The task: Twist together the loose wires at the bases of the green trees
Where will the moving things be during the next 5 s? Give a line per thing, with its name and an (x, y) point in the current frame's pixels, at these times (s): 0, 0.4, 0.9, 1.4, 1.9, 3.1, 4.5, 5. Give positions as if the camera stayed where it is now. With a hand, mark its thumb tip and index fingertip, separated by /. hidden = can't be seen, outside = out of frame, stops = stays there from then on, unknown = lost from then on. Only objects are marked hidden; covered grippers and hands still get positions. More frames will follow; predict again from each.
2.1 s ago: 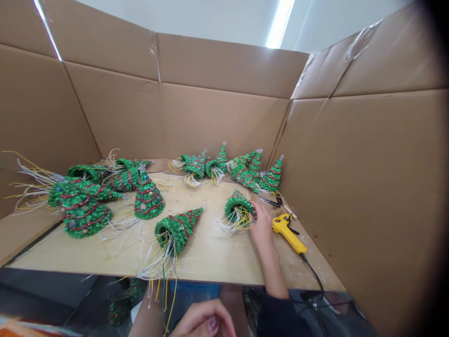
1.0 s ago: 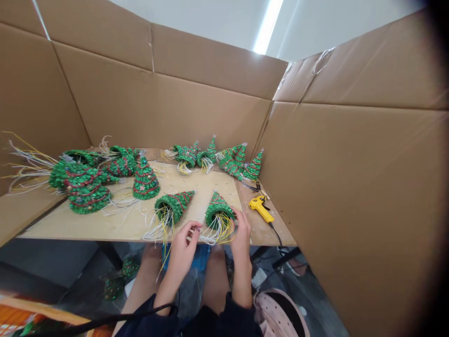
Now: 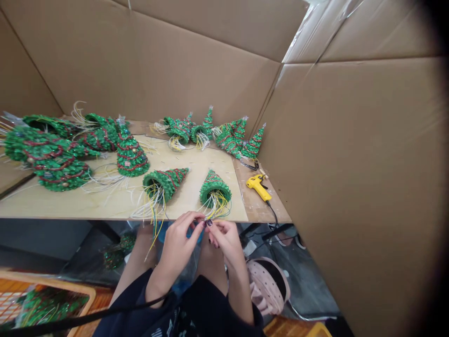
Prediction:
left hand: (202, 222)/(206, 221) (201, 220)/(204, 222) (205, 220)/(207, 222) (194, 217)/(196, 217) (195, 223)/(198, 218) (194, 217)/(196, 217) (195, 215)/(194, 215) (198, 220)/(195, 217)
right hand: (207, 220)/(205, 232) (209, 218)/(205, 227) (208, 216)/(206, 219) (212, 217)/(211, 219) (215, 218)/(213, 218) (219, 214)/(218, 218) (217, 220)/(218, 223) (211, 220)/(209, 223)

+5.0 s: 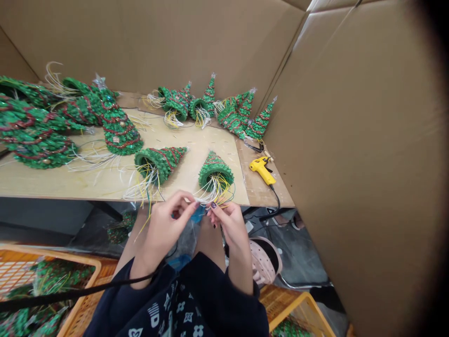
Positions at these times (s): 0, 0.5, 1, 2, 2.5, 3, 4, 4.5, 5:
left hand: (196, 203)/(193, 199) (205, 210)/(206, 213) (205, 210)/(205, 215) (206, 211)/(206, 212) (209, 211)/(209, 209) (208, 211)/(207, 213) (201, 209)/(210, 211) (202, 204)/(203, 207) (198, 202)/(201, 196)
right hand: (210, 203)/(208, 207) (212, 204)/(213, 207) (211, 203)/(210, 205) (212, 207)/(211, 211) (216, 206)/(216, 211) (213, 204)/(212, 207) (215, 203)/(215, 199) (215, 205)/(212, 199) (216, 205)/(214, 204)

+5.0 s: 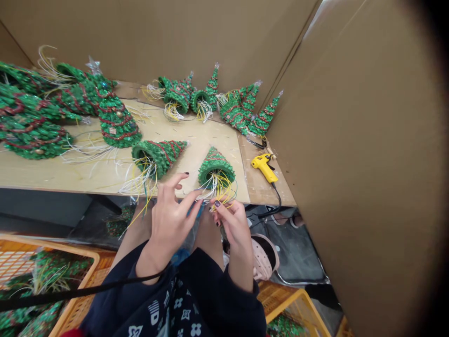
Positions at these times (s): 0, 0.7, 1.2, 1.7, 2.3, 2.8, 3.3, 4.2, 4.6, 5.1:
left hand: (197, 198)/(200, 193) (205, 208)/(208, 209) (205, 207)/(208, 209) (207, 207)/(209, 211) (210, 209)/(212, 213) (211, 211)/(213, 210) (215, 205)/(219, 200) (213, 205)/(214, 207) (210, 206)/(210, 213) (212, 207)/(213, 206)
right hand: (215, 202)/(213, 201) (222, 203)/(218, 204) (227, 199)/(226, 203) (216, 200)/(213, 200) (218, 200)/(216, 199) (221, 200)/(224, 208) (220, 203)/(219, 206) (219, 201)/(219, 201) stops

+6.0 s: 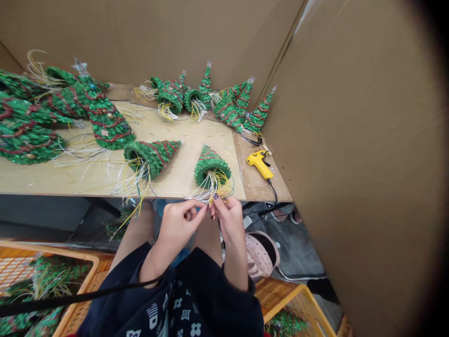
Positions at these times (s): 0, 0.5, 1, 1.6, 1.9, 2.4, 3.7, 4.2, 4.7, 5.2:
left hand: (204, 208)/(206, 211) (206, 211)/(209, 211) (208, 206)/(209, 204) (205, 210)/(211, 206) (203, 209)/(207, 207) (201, 209)/(206, 205) (206, 204)/(205, 202) (202, 204)/(203, 204) (204, 208)/(204, 209) (204, 205)/(205, 198)

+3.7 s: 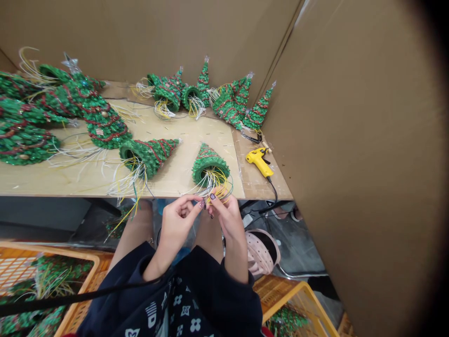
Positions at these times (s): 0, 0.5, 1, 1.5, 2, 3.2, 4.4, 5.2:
small green Christmas tree with white and yellow wires: (210, 165) (210, 165) (209, 165) (210, 166) (210, 166) (214, 162) (212, 172) (213, 174)
left hand: (203, 204)/(202, 201) (200, 204)/(201, 203) (202, 207)/(202, 209) (201, 205)/(202, 198) (199, 206)/(204, 204) (212, 180)/(216, 181) (231, 170)/(229, 169) (232, 161)/(231, 161)
right hand: (211, 194)/(210, 195) (208, 195)/(208, 195) (209, 195)/(209, 194) (210, 194)/(210, 195) (210, 195)/(212, 198) (218, 179)/(220, 169) (223, 173)/(222, 175) (228, 164)/(221, 166)

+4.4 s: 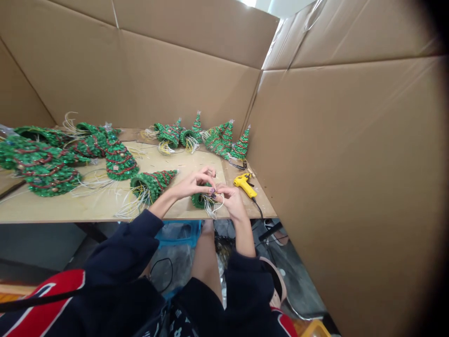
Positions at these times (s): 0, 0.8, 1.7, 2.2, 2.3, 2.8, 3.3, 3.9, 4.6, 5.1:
small green Christmas tree with white and yellow wires: (203, 194) (203, 195) (192, 242) (180, 291) (175, 298) (182, 323) (192, 268) (191, 257) (207, 200) (210, 178)
left hand: (216, 191)/(215, 192) (216, 185)/(216, 185) (223, 179)/(221, 181) (214, 205)/(213, 205) (213, 210)/(211, 210) (204, 247)/(206, 237) (194, 231)/(197, 231) (206, 213)/(207, 215) (230, 146)/(227, 149) (204, 147)/(213, 151)
right hand: (211, 195)/(211, 196) (214, 188)/(210, 189) (223, 180)/(218, 199) (214, 207)/(212, 230) (213, 212)/(212, 236) (210, 242)/(215, 272) (206, 229)/(201, 253) (208, 214)/(204, 237) (228, 148)/(226, 166) (222, 152)/(217, 162)

